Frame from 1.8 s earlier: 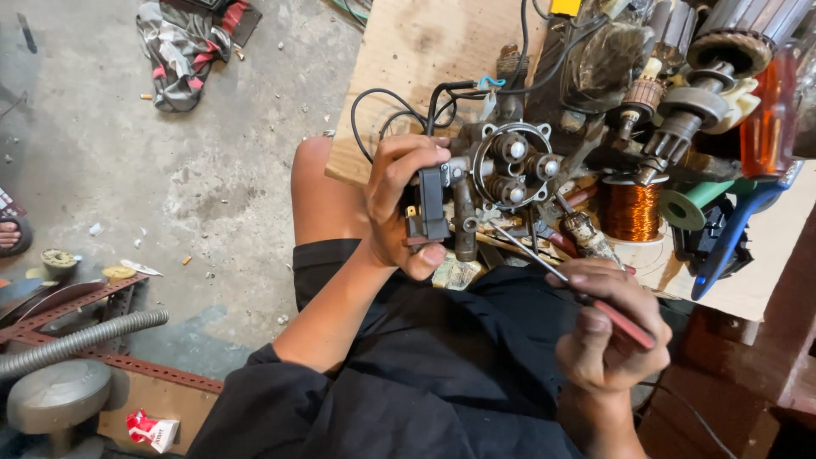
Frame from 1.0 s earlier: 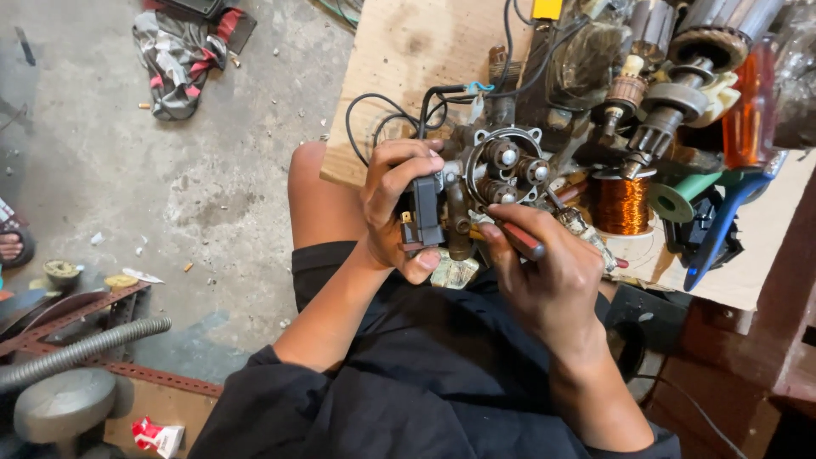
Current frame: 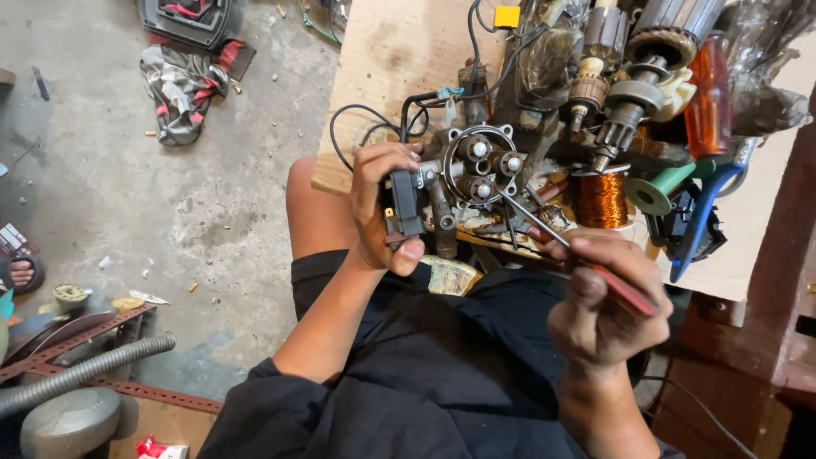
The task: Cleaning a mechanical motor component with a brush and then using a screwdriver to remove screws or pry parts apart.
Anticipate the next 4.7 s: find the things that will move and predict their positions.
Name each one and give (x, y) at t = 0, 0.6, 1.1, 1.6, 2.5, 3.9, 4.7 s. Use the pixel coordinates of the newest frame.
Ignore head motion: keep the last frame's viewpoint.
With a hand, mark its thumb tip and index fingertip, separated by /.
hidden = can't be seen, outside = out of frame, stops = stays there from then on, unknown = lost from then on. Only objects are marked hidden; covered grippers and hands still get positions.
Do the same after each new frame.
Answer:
metal pump head with black switch and wires: (456, 181) (444, 180) (432, 161) (425, 173) (435, 168) (451, 175) (439, 164)
red-handled screwdriver: (584, 259) (514, 180) (483, 163) (494, 156) (567, 176) (581, 249) (564, 235)
left hand: (427, 250)/(412, 169) (409, 246)/(413, 174) (400, 232)/(406, 161) (397, 231)/(399, 156) (389, 223)/(394, 157) (378, 198)/(395, 132) (371, 175)/(388, 116)
right hand: (588, 276)/(578, 250) (483, 161)/(489, 150) (477, 156)/(473, 130) (453, 155)/(470, 124) (586, 158)/(561, 147) (600, 274)/(596, 245) (583, 267)/(587, 239)

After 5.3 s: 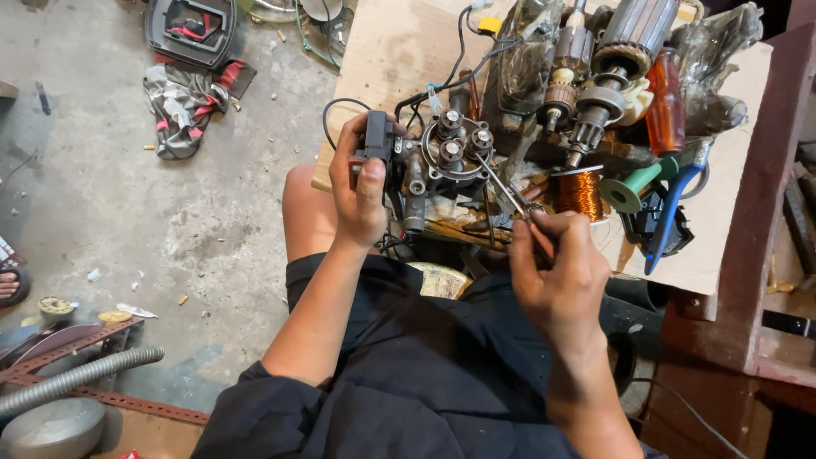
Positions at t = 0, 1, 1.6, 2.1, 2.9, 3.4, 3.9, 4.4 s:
red-handled screwdriver: (523, 212) (519, 214) (505, 196) (502, 198) (517, 202) stops
left hand: (374, 161)/(388, 116) (374, 158)/(388, 119) (357, 141)/(375, 94) (359, 146)/(382, 106) (343, 160)/(381, 111) (379, 191)/(387, 109) (376, 179)/(385, 104) (380, 175)/(392, 109)
right hand: (524, 223)/(538, 227) (519, 227)/(514, 204) (508, 207)/(505, 182) (505, 215)/(503, 193) (519, 220)/(516, 201) (518, 213)/(517, 195) stops

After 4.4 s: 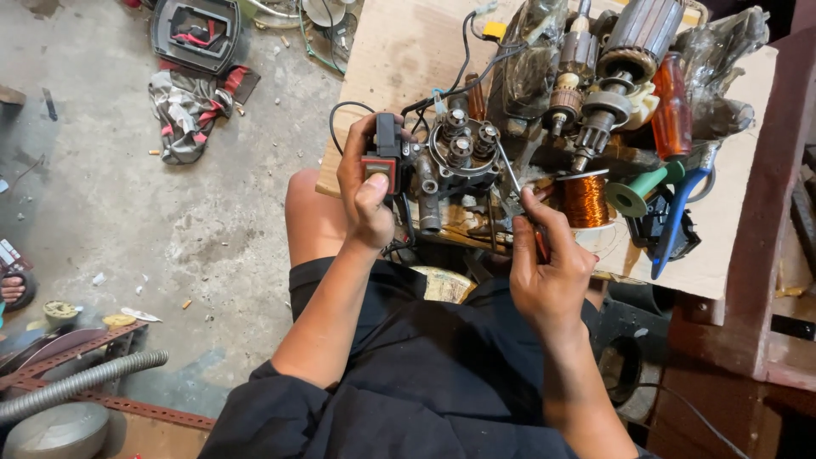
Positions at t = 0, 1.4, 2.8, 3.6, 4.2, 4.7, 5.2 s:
metal pump head with black switch and wires: (442, 156) (432, 149) (423, 152) (445, 194) (452, 197) (404, 141) (411, 155)
red-handled screwdriver: (525, 204) (523, 218) (524, 221) (514, 212) (521, 213) (510, 203) (524, 208)
left hand: (386, 179)/(397, 114) (388, 147)/(386, 119) (373, 165)/(364, 150) (415, 201)/(382, 173) (417, 205)/(389, 184) (358, 157)/(336, 149) (378, 171)/(346, 154)
right hand: (523, 217)/(522, 199) (523, 238)/(525, 210) (530, 244)/(528, 221) (506, 224)/(515, 212) (515, 217)/(529, 205) (509, 214)/(516, 199) (520, 209)/(521, 199)

